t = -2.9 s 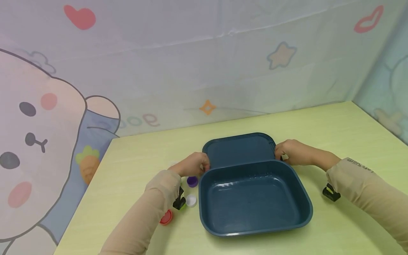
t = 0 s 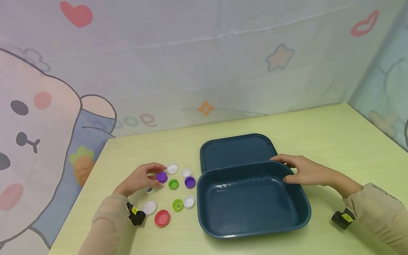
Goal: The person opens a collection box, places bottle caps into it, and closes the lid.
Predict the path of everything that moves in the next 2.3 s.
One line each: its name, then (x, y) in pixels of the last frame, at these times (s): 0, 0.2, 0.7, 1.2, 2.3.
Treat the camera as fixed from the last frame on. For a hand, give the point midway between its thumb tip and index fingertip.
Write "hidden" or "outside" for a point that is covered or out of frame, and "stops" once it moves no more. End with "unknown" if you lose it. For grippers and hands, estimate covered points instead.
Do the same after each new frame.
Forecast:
purple bottle cap: (162, 178) (162, 178) (162, 178) (162, 177) (179, 173)
left hand: (167, 174) (166, 175) (166, 175) (166, 175) (181, 172)

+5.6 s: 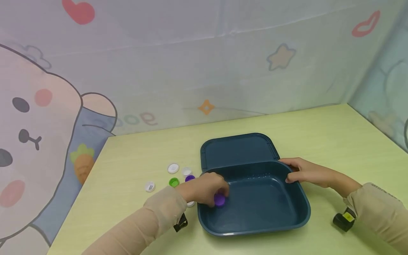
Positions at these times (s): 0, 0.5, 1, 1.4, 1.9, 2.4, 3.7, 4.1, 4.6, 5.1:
left hand: (218, 196) (221, 188) (200, 180) (191, 175) (176, 172) (166, 171) (158, 181) stops

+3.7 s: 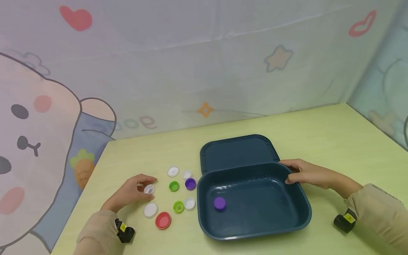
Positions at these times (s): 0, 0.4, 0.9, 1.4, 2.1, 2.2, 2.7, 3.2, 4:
white bottle cap with printed code: (149, 190) (150, 189) (153, 189) (154, 188) (156, 184) (157, 183) (164, 181) (172, 182) (181, 179)
left hand: (158, 184) (157, 185) (160, 186) (161, 185) (163, 181) (164, 181) (169, 179) (177, 180) (185, 177)

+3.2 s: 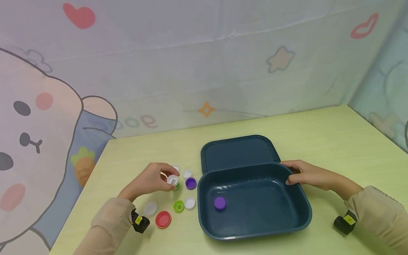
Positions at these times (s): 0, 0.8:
white bottle cap with printed code: (173, 181) (182, 178)
left hand: (178, 180) (186, 176)

